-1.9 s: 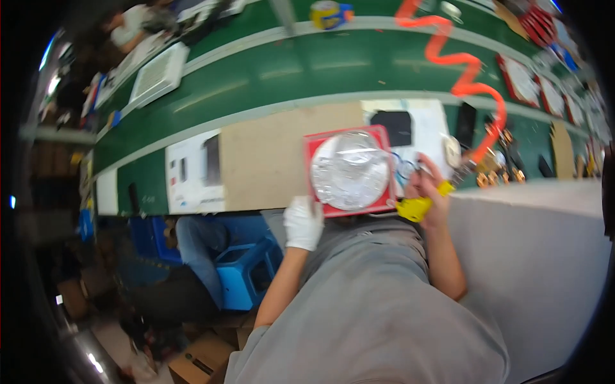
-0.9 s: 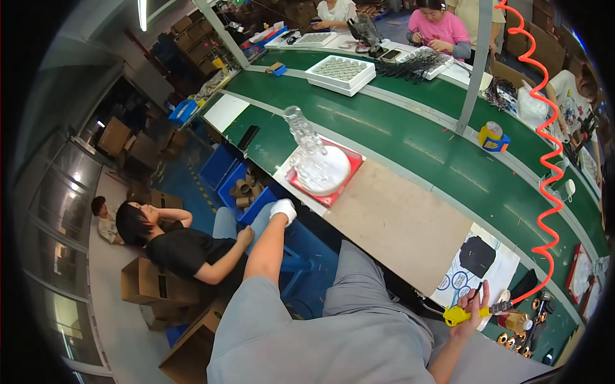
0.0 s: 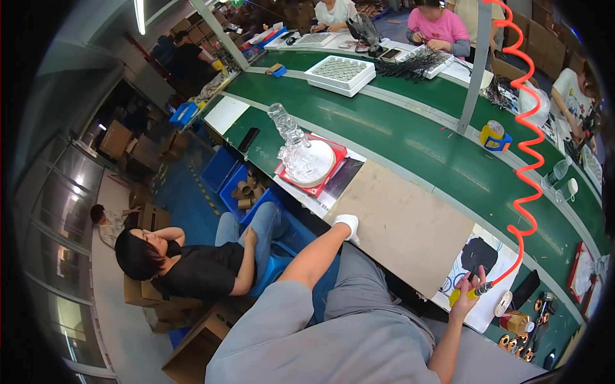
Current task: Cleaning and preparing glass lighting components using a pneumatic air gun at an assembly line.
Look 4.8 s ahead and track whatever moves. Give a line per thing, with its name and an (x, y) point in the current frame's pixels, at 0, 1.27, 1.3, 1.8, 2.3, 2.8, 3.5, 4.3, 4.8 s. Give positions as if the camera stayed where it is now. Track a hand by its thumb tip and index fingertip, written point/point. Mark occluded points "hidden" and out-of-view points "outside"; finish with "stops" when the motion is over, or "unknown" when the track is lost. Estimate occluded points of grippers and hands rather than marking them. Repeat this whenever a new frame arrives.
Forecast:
right hand: (465, 279)/(481, 266) (471, 277)/(482, 265) (471, 277)/(482, 265) (470, 278)/(480, 265) (467, 276)/(479, 263) (462, 278)/(474, 265) (454, 278)/(466, 267) (451, 283)/(460, 271) (455, 286)/(461, 275)

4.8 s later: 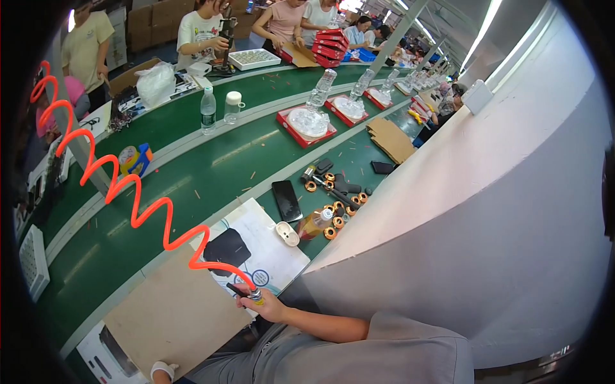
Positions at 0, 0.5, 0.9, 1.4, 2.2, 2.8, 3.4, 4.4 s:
yellow air gun with orange coiled hose: (258, 300) (261, 299) (256, 297) (254, 306) (259, 226) (257, 215) (258, 210) (264, 222)
left hand: (179, 364)/(167, 362) (185, 373)/(171, 368) (183, 373)/(168, 369) (192, 377)/(160, 366) (188, 373)/(170, 370) unknown
right hand: (242, 300)/(233, 287) (246, 300)/(237, 285) (241, 298)/(235, 292) (240, 308)/(236, 301) (258, 218)/(261, 205) (254, 210)/(255, 200) (258, 205)/(259, 196) (264, 216)/(266, 208)

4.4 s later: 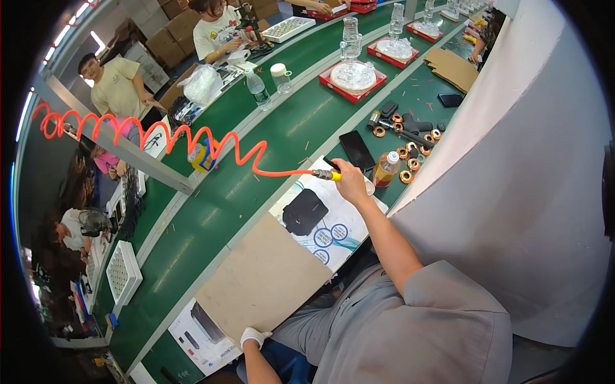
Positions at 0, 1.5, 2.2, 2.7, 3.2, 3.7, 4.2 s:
yellow air gun with orange coiled hose: (334, 177) (332, 149) (324, 146) (326, 152) (281, 283) (276, 323) (278, 322)
left hand: (273, 335)/(258, 335) (273, 335)/(258, 336) (272, 336)/(258, 337) (273, 336)/(258, 337) (281, 295)/(262, 281) (269, 322)/(263, 320) (269, 317)/(267, 315)
right hand: (333, 170)/(334, 163) (333, 146)/(333, 137) (324, 144)/(322, 134) (329, 148)/(329, 139) (283, 280)/(267, 265) (319, 139)/(334, 127) (346, 154)/(367, 139)

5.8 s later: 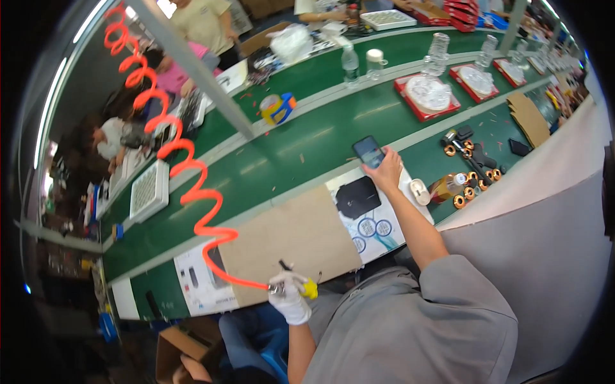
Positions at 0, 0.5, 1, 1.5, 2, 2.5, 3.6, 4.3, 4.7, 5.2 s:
yellow air gun with orange coiled hose: (299, 288) (297, 286) (303, 276) (290, 270) (285, 265) (308, 277) (295, 260) (299, 249) (298, 247) (306, 263)
black smartphone: (371, 155) (328, 245) (329, 252) (327, 256) (327, 257) (331, 260) stops
left hand: (288, 276)/(286, 277) (283, 272)/(287, 278) (286, 259)/(293, 270) (272, 251)/(280, 261) (266, 248)/(273, 256) (289, 261)/(294, 269) (268, 243)/(282, 253) (275, 229)/(284, 238) (274, 227)/(284, 237) (284, 245)/(292, 254)
right hand: (365, 166)/(386, 148) (336, 263)/(338, 233) (338, 271)/(338, 241) (338, 275)/(335, 245) (338, 276)/(335, 247) (343, 263)/(342, 240) (365, 263)/(368, 263) stops

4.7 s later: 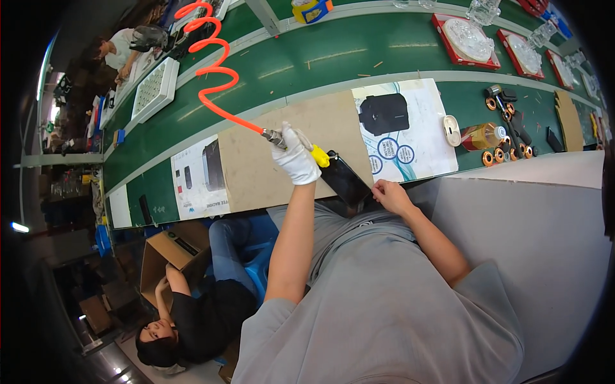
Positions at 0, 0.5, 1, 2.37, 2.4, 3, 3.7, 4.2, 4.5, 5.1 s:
yellow air gun with orange coiled hose: (307, 150) (313, 170) (258, 186) (265, 161) (265, 163) (263, 166) (253, 167) (255, 167) (257, 168) (261, 160)
left hand: (284, 123)/(294, 136) (292, 144)/(300, 157) (244, 164)/(245, 171) (267, 153)/(263, 153) (268, 153)/(263, 152) (266, 155)/(262, 157) (255, 158)/(255, 158) (259, 159)/(257, 159) (261, 158)/(260, 158) (264, 155)/(261, 152)
right hand: (375, 189)/(377, 191) (375, 189)/(377, 192) (342, 196)/(348, 159) (431, 184)/(438, 182) (431, 182)/(439, 180) (416, 179)/(425, 174) (420, 197)/(431, 192) (415, 196)/(421, 193) (401, 200)/(405, 197) (417, 195)/(418, 191)

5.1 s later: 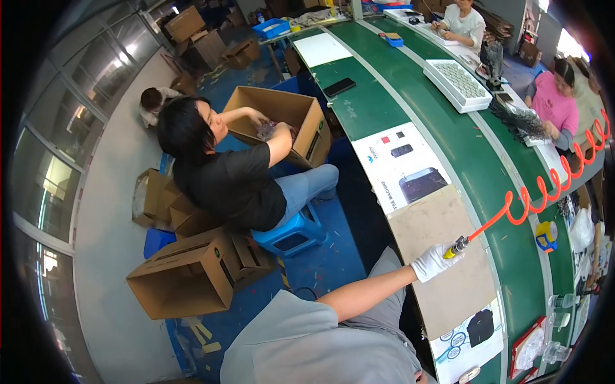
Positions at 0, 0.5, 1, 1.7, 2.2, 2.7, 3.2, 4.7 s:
yellow air gun with orange coiled hose: (453, 251) (451, 250) (451, 251) (447, 253) (440, 247) (430, 241) (431, 238) (435, 241)
left hand: (460, 255)/(458, 249) (459, 255)/(459, 245) (459, 257)/(453, 255) (457, 260)/(452, 256) (450, 251)/(445, 249) (438, 246)/(438, 244) (443, 241)/(438, 242) (447, 245)/(441, 245)
right hand: (417, 367)/(416, 365) (416, 368)/(416, 365) (408, 372)/(409, 369) (410, 368)/(412, 365) (399, 357)/(402, 356) (396, 343)/(400, 346) (400, 333)/(401, 335) (398, 342)/(394, 338)

